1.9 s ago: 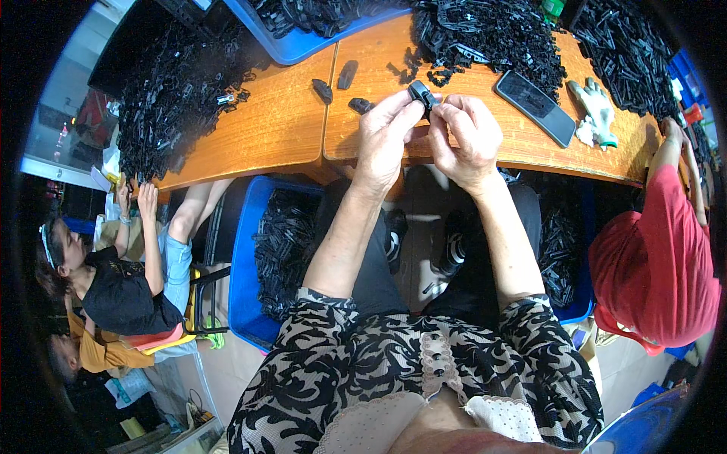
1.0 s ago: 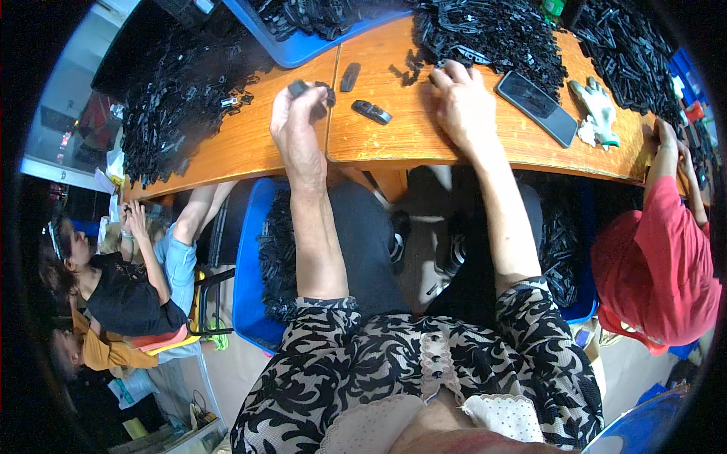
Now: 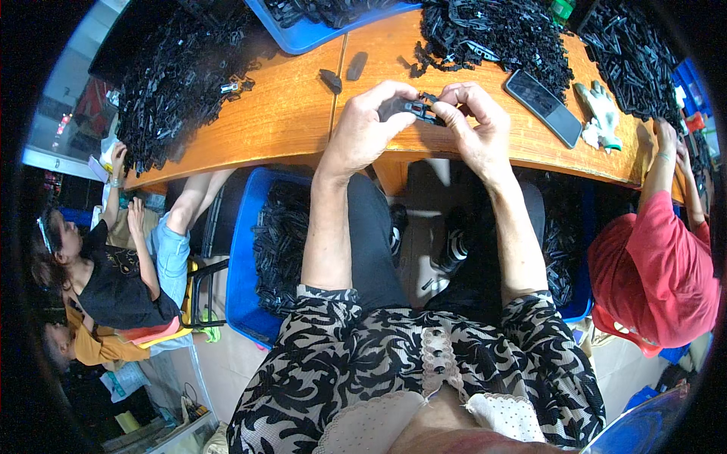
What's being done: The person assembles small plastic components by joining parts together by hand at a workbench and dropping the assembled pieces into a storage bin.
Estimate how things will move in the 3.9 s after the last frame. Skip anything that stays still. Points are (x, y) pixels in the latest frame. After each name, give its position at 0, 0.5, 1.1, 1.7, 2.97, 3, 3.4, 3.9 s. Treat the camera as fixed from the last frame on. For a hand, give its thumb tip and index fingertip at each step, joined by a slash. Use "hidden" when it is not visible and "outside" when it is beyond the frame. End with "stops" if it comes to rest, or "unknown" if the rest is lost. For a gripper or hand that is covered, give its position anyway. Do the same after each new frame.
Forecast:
black plastic clip: (391, 109) (383, 102) (383, 97) (393, 103) (342, 85) (350, 85) (373, 94) (374, 94)
black plastic clip: (423, 111) (420, 97) (409, 114) (406, 129) (354, 83) (360, 82) (390, 109) (390, 107)
black plastic clip: (331, 81) (331, 81) (331, 81) (331, 81) (371, 82) (383, 81) (414, 87) (414, 87)
small black plastic insert: hidden hidden hidden hidden (446, 94) (445, 94) (425, 85) (423, 92)
left hand: (407, 119)/(411, 100) (412, 101)/(415, 76) (405, 92)/(419, 93) (410, 103)/(416, 115) (375, 84)/(364, 82) (378, 82)/(370, 79) (402, 90)/(403, 73) (403, 87)/(405, 76)
right hand: (435, 107)/(441, 105) (436, 112)/(440, 100) (442, 112)/(436, 103) (436, 134)/(429, 119) (451, 100)/(456, 92) (448, 102)/(453, 94) (433, 99)/(435, 87) (433, 112)/(429, 96)

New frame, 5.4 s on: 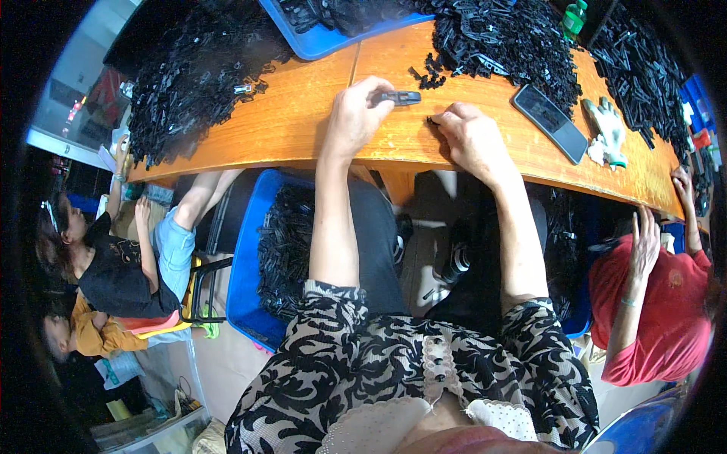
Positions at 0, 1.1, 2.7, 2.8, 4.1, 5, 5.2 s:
black plastic clip: (398, 99) (425, 102) hidden hidden hidden hidden hidden
black plastic clip: hidden hidden hidden hidden (400, 95) (406, 109) (402, 111)
handful of black plastic clips: hidden hidden (475, 29) (472, 33) (412, 44) stops
left hand: (386, 105)/(388, 92) (423, 105)/(425, 80) (470, 27)/(472, 21) (468, 29)/(468, 22) (386, 74)/(389, 74) (415, 114)/(407, 94) (403, 118)/(400, 98)
right hand: (444, 131)/(440, 123) (435, 133)/(436, 120) (451, 111)/(453, 108) (451, 112)/(453, 108) (449, 127)/(452, 122) (486, 121)/(486, 113) (479, 124)/(477, 114)

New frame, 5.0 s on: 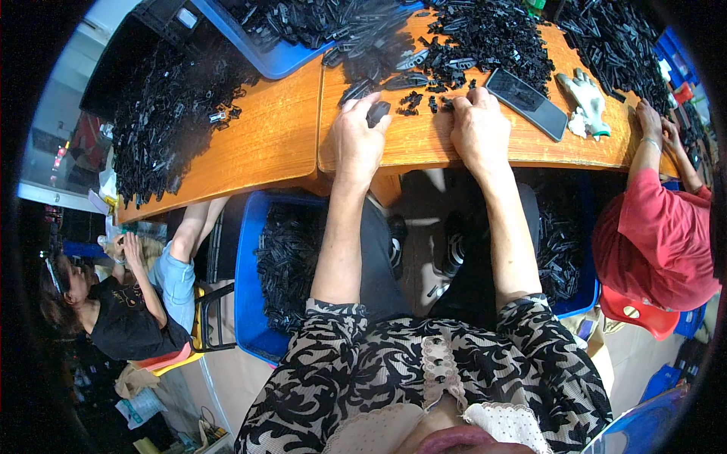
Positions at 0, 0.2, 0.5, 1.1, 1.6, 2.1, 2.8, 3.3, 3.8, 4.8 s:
black plastic clip: (377, 113) (374, 116) (391, 97) (391, 102) (402, 106) (400, 113) (389, 142) (410, 127) (330, 96) (322, 96)
black plastic clip: (351, 108) (354, 108) (357, 109) (365, 118) (370, 117) (364, 115) (368, 115) (381, 121) (322, 98) (317, 99)
black plastic clip: hidden hidden hidden hidden hidden hidden (352, 96) (352, 96) (352, 96) (334, 101)
left hand: (386, 117)/(376, 98) (375, 123)/(370, 103) (388, 108)/(384, 98) (383, 105)/(393, 85) (396, 113)/(402, 92) (393, 104)/(400, 100) (394, 122)/(391, 135) (406, 130)/(407, 130) (361, 103)/(352, 90) (355, 100)/(329, 100)
right hand: (460, 112)/(459, 103) (452, 116)/(449, 106) (445, 118)/(451, 110) (452, 113)/(454, 107) (418, 119)/(426, 114) (432, 119)/(434, 110) (419, 142)/(422, 133) (418, 127)/(423, 108) (455, 101)/(455, 94) (436, 116)/(439, 109)

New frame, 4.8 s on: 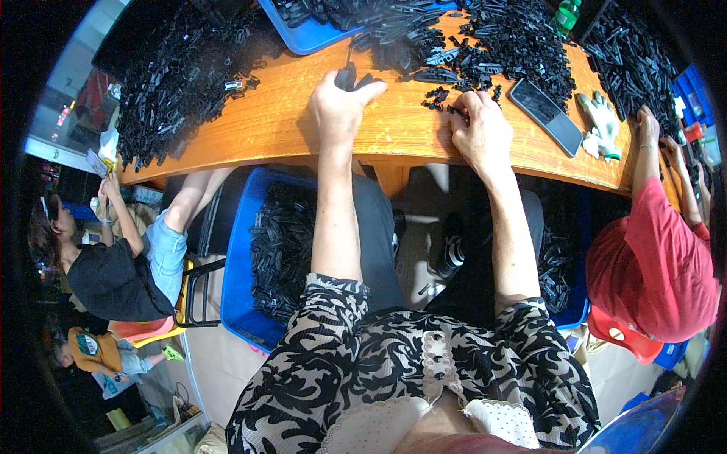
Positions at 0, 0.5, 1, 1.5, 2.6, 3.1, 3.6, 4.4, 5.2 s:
black plastic clip: (348, 77) (401, 86) (408, 87) (416, 86) (341, 134) hidden hidden hidden hidden
black plastic clip: (342, 79) (390, 86) (396, 86) (402, 89) (329, 137) hidden hidden hidden hidden
black plastic clip: (363, 83) (434, 90) (445, 94) (429, 122) (386, 144) hidden hidden hidden hidden
black plastic clip: hidden hidden hidden hidden hidden (433, 75) (446, 91) (452, 99) (441, 125)
left hand: (380, 87)/(354, 82) (412, 79)/(424, 69) (422, 83)/(431, 72) (432, 95)/(436, 98) (365, 155)/(358, 136) (391, 91)/(383, 76) (432, 96)/(434, 81) (439, 86)/(455, 71) (445, 102)/(452, 117)
right hand: (458, 115)/(462, 108) (447, 106)/(452, 96) (452, 107)/(457, 95) (455, 124)/(445, 114) (436, 113)/(439, 104) (490, 101)/(497, 105) (483, 99)/(490, 99) (466, 114)/(473, 105) (466, 131)/(460, 121)

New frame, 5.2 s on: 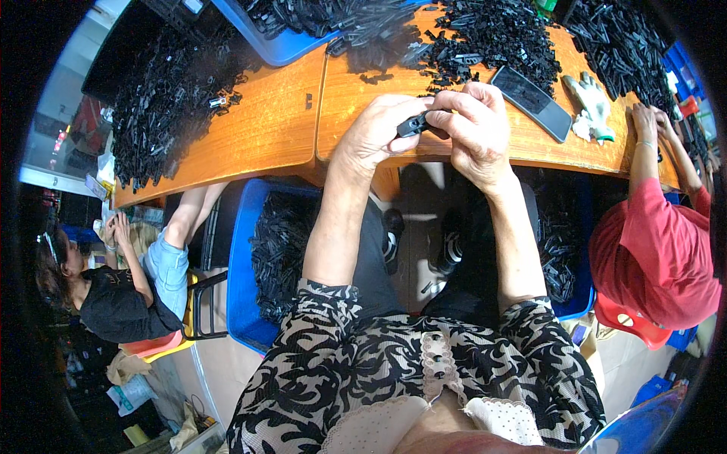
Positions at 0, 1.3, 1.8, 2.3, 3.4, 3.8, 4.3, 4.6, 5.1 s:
black plastic clip: (416, 124) (323, 59) (347, 81) (380, 115) (354, 109) (305, 94) (339, 99) (379, 109) (382, 111)
black plastic clip: hidden (344, 70) (338, 88) (395, 103) (372, 94) (314, 90) (354, 113) (401, 130) (403, 134)
black plastic clip: hidden hidden (357, 101) (357, 101) (357, 101) (357, 101) (377, 85) (416, 91) (422, 93)
small black plastic insert: hidden (419, 119) (420, 120) (413, 102) hidden hidden hidden hidden hidden
small black plastic insert: hidden hidden hidden hidden (460, 94) (449, 95) (437, 97) (428, 99) (432, 102)
left hand: (419, 99)/(428, 114) (345, 61)/(331, 59) (338, 94)/(331, 86) (381, 88)/(390, 82) (377, 98)/(381, 87) (339, 87)/(327, 80) (373, 92)/(372, 82) (404, 99)/(412, 81) (413, 104)/(422, 87)
right hand: (443, 127)/(435, 117) (431, 121)/(432, 116) (434, 123)/(431, 118) (424, 113)/(425, 103) (394, 143)/(384, 112) (436, 100)/(444, 97) (435, 105)/(444, 103) (433, 111)/(436, 102) (438, 112)/(441, 101)

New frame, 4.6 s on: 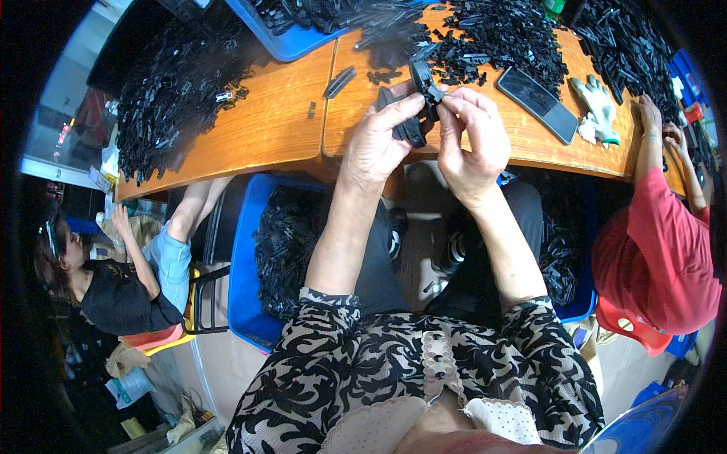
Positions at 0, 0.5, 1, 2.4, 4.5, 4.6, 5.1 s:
black plastic clip: (387, 106) (391, 107) (365, 100) hidden hidden hidden hidden
black plastic clip: (409, 127) (411, 131) (382, 127) hidden hidden hidden hidden
black plastic clip: (425, 89) (431, 91) (400, 91) hidden hidden hidden hidden
black plastic clip: (340, 82) (340, 82) (340, 82) (403, 89) hidden hidden hidden
black plastic clip: hidden hidden hidden hidden (370, 45) (368, 46) (371, 75)
left hand: (413, 96)/(421, 79) (422, 101)/(431, 84) (395, 95)/(395, 94) (394, 86)/(410, 71) (373, 52)/(372, 39) (371, 54)/(369, 40) (366, 80)/(368, 66)
right hand: (442, 109)/(446, 100) (447, 110)/(450, 99) (403, 137)/(397, 111) (442, 101)/(449, 98) (408, 114)/(410, 108) (409, 114)/(410, 108) (418, 106)/(419, 96)

